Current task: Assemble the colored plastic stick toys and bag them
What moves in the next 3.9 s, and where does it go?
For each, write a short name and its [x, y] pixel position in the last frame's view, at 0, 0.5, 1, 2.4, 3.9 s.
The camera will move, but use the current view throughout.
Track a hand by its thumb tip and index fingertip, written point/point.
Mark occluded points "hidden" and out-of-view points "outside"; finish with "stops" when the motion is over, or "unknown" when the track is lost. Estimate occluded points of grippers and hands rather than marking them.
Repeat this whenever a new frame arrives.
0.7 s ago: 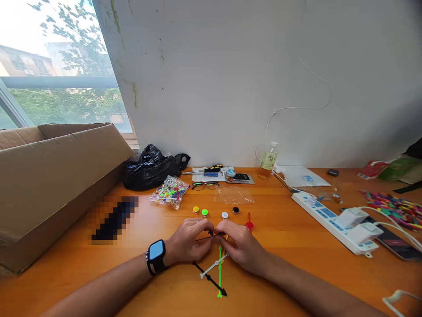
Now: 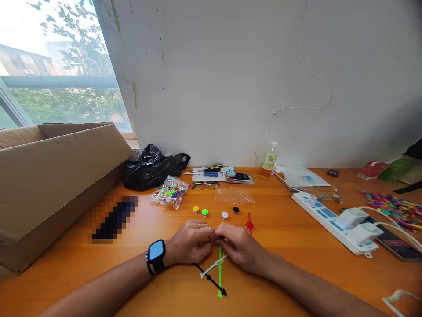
blue plastic arrow spinner toy: [213, 233] [213, 233] [209, 216] stops
left hand: [209, 241]/[212, 247] [212, 238]/[216, 234] [215, 226]/[213, 220] [212, 221]/[208, 216] [209, 222]/[212, 219]
right hand: [220, 240]/[216, 244] [220, 236]/[217, 239] [221, 220]/[220, 218] [225, 217]/[223, 223] [232, 207]/[238, 237]

